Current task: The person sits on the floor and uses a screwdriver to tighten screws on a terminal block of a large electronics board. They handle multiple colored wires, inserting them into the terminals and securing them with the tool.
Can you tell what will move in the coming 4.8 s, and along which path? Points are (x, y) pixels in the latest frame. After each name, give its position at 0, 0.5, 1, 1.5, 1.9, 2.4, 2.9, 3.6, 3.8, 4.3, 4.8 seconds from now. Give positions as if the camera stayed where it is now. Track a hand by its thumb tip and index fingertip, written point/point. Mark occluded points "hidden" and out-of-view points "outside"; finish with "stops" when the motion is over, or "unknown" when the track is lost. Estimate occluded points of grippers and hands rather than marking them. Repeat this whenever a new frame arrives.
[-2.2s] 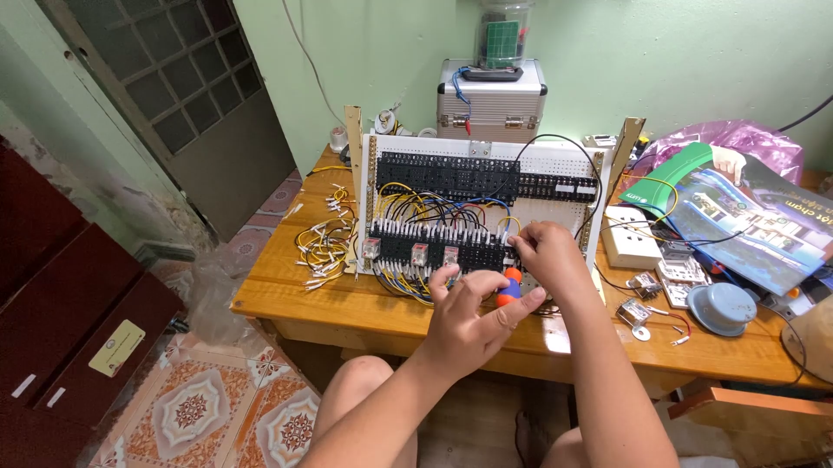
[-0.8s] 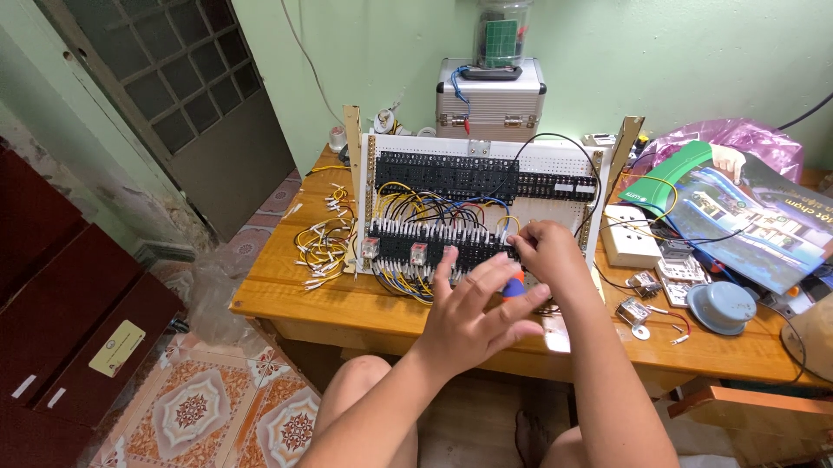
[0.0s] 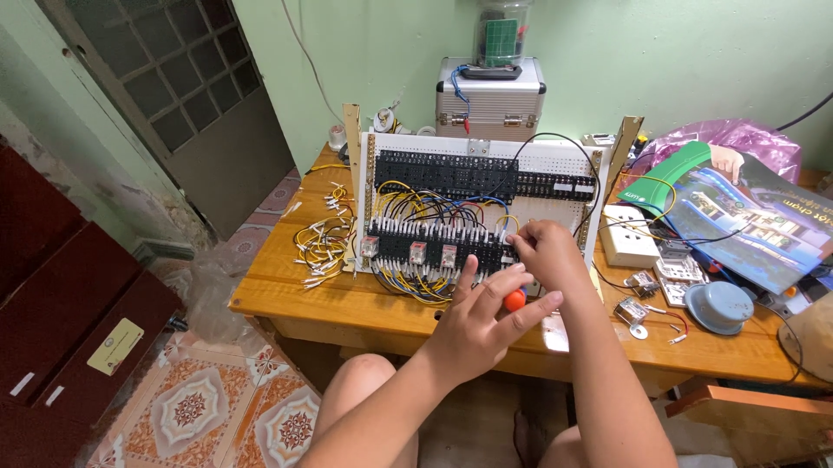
orange and blue screwdriver: (513, 290) (511, 291) (438, 271) (375, 255) (332, 244) (456, 294) (449, 287) (454, 267) (451, 251) (467, 263) (483, 268)
short black jumper wire: hidden hidden hidden hidden hidden (485, 266) (488, 249) (530, 223) (514, 223) stops
left hand: (525, 305)/(556, 297) (523, 301)/(556, 295) (350, 240)/(361, 211) (341, 247)/(336, 243) (346, 217)/(349, 226) (484, 275)/(483, 286) (480, 264)/(485, 270) (450, 255)/(435, 209) (444, 254)/(423, 219) (487, 281)/(516, 262) (485, 293)/(496, 254)
right hand: (512, 239)/(519, 247) (511, 240)/(519, 246) (512, 239)/(522, 245) (513, 238)/(521, 245) (513, 239)/(519, 240) (488, 254)/(478, 252) (504, 234)/(486, 239) (529, 219)/(532, 212) (510, 224)/(514, 215) (496, 226)/(498, 215) (494, 223)/(499, 210)

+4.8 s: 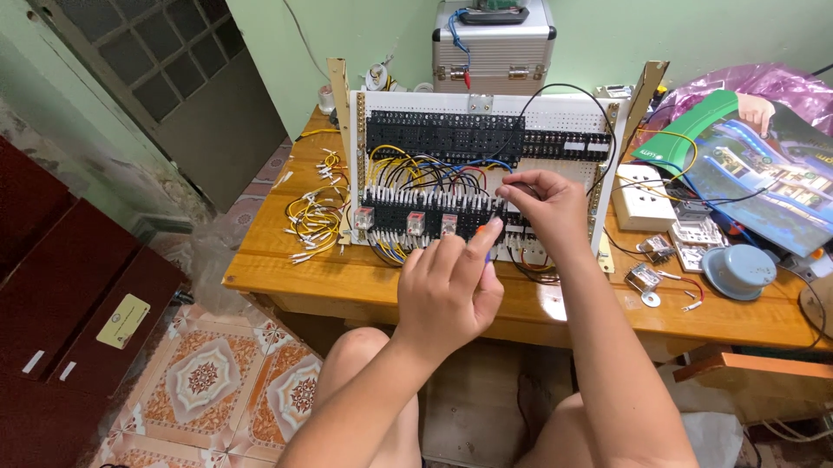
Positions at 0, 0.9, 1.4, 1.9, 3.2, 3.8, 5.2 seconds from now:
orange and blue screwdriver: (487, 241) (495, 239) (489, 239) (490, 247) (482, 249) (482, 252) (469, 247)
short black jumper wire: (517, 186) (512, 186) (502, 194) (528, 173) (514, 176) (506, 179) (519, 178)
left hand: (489, 268)/(501, 225) (525, 265)/(516, 233) (508, 252)/(491, 213) (501, 251)/(496, 222) (496, 252)/(492, 230) (500, 256)/(497, 231) (474, 259)/(470, 250)
right hand: (499, 189)/(504, 174) (496, 194)/(497, 181) (494, 198)/(490, 185) (522, 174)/(514, 167) (504, 193)/(505, 149) (504, 201)/(495, 155) (504, 197)/(507, 162)

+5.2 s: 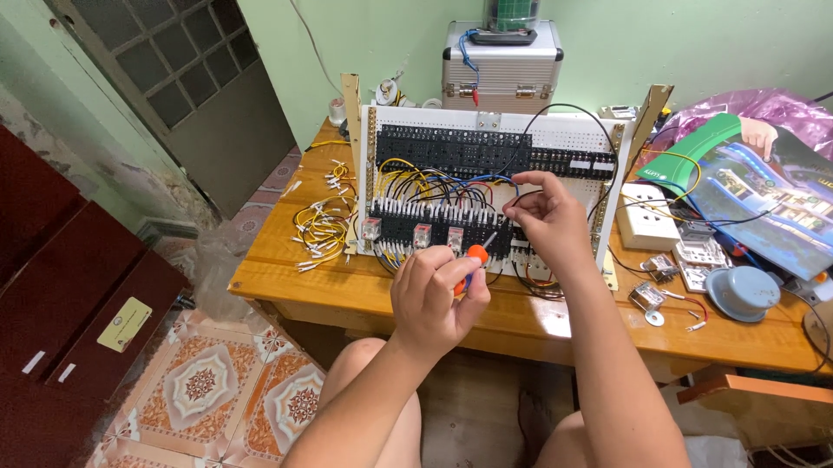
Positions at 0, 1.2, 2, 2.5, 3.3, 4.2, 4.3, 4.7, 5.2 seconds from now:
orange and blue screwdriver: (474, 261) (482, 251) (487, 247) (492, 259) (485, 254) (513, 276) (509, 274) (507, 269) (499, 261)
left hand: (479, 274)/(475, 264) (481, 270)/(473, 256) (499, 273)/(496, 264) (505, 284)/(521, 276) (495, 275)/(489, 266) (523, 304)/(554, 281) (517, 296)/(551, 289) (529, 301)/(540, 283) (503, 294)/(527, 275)
right hand: (509, 214)/(512, 179) (509, 219)/(505, 188) (508, 219)/(503, 192) stops

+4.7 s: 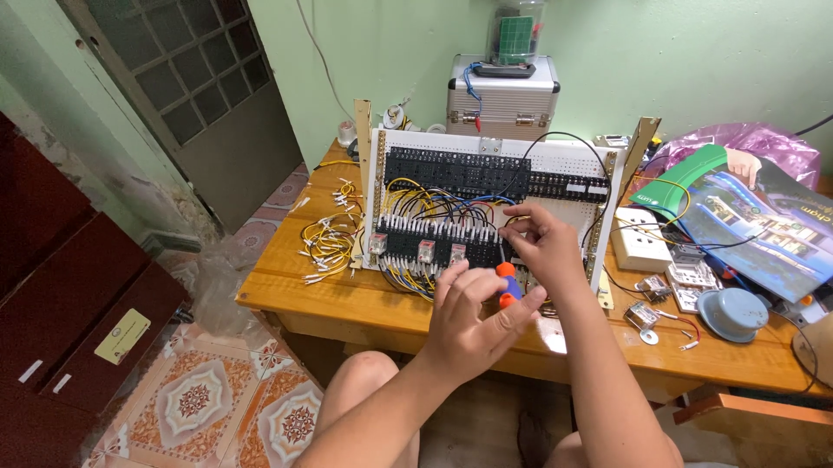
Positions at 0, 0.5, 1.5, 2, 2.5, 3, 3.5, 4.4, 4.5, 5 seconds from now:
orange and blue screwdriver: (508, 281) (500, 272) (498, 267) (498, 279) (494, 276) (509, 285) (508, 274) (526, 286) stops
left hand: (528, 311)/(538, 294) (504, 305)/(526, 285) (504, 298)/(525, 278) (502, 310)/(526, 288) (495, 293)/(520, 281) (514, 314)/(526, 304) (512, 297)/(510, 282) (533, 312)/(555, 294) (541, 314)/(550, 295) (543, 317)/(550, 298)
right hand: (507, 234)/(503, 217) (505, 237)/(503, 215) (503, 236)/(503, 216) (523, 228)/(515, 216) (549, 236)/(547, 226) (549, 249)/(542, 234) (544, 242)/(540, 231) (537, 249)/(534, 237) stops

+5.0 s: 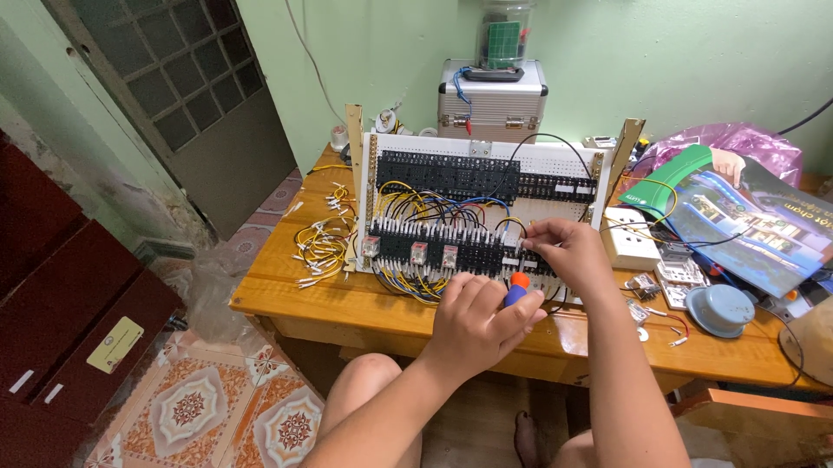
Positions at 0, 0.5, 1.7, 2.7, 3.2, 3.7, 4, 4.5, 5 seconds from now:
orange and blue screwdriver: (517, 287) (515, 284) (503, 277) (528, 288) (524, 292) (521, 293) (524, 281) (525, 282) (527, 292)
left hand: (534, 314)/(540, 296) (518, 306)/(541, 286) (503, 299)/(515, 288) (549, 314)/(558, 297) (535, 314)/(567, 299) (532, 318)/(555, 305) stops

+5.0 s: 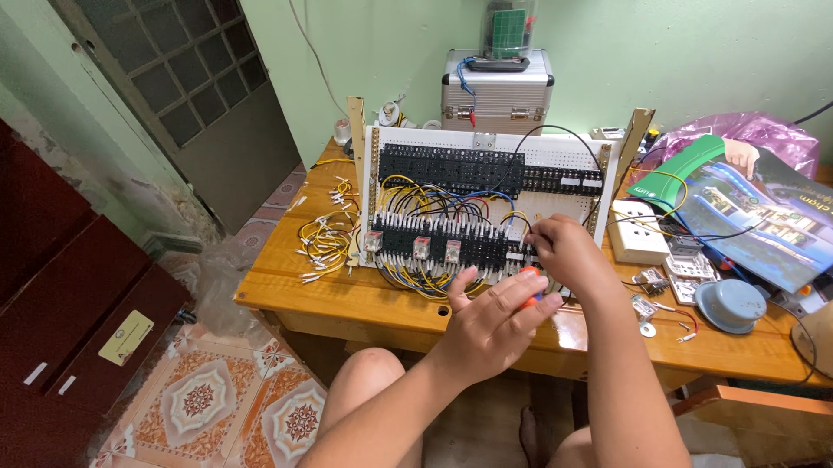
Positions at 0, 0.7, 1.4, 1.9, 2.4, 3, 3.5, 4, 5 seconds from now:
orange and blue screwdriver: (531, 286) (533, 288) (524, 277) (421, 286) (274, 294) (246, 295) (282, 283) (331, 278) (473, 265)
short red jumper wire: hidden hidden hidden hidden hidden hidden (344, 201) (456, 240) (532, 232)
left hand: (533, 311)/(561, 302) (538, 320)/(563, 295) (522, 308)/(553, 299) (447, 288)/(445, 284) (345, 243)/(329, 236) (307, 235)/(309, 228) (344, 217)/(343, 214) (438, 251)/(443, 249) (507, 250)/(514, 250)
right hand: (531, 239)/(531, 238) (531, 239)/(532, 240) (530, 238)/(530, 238) (530, 240)/(530, 239) (593, 222)/(626, 191) (567, 229)/(607, 205) (561, 221)/(597, 196) (540, 247)/(534, 219) (532, 256)/(527, 241)

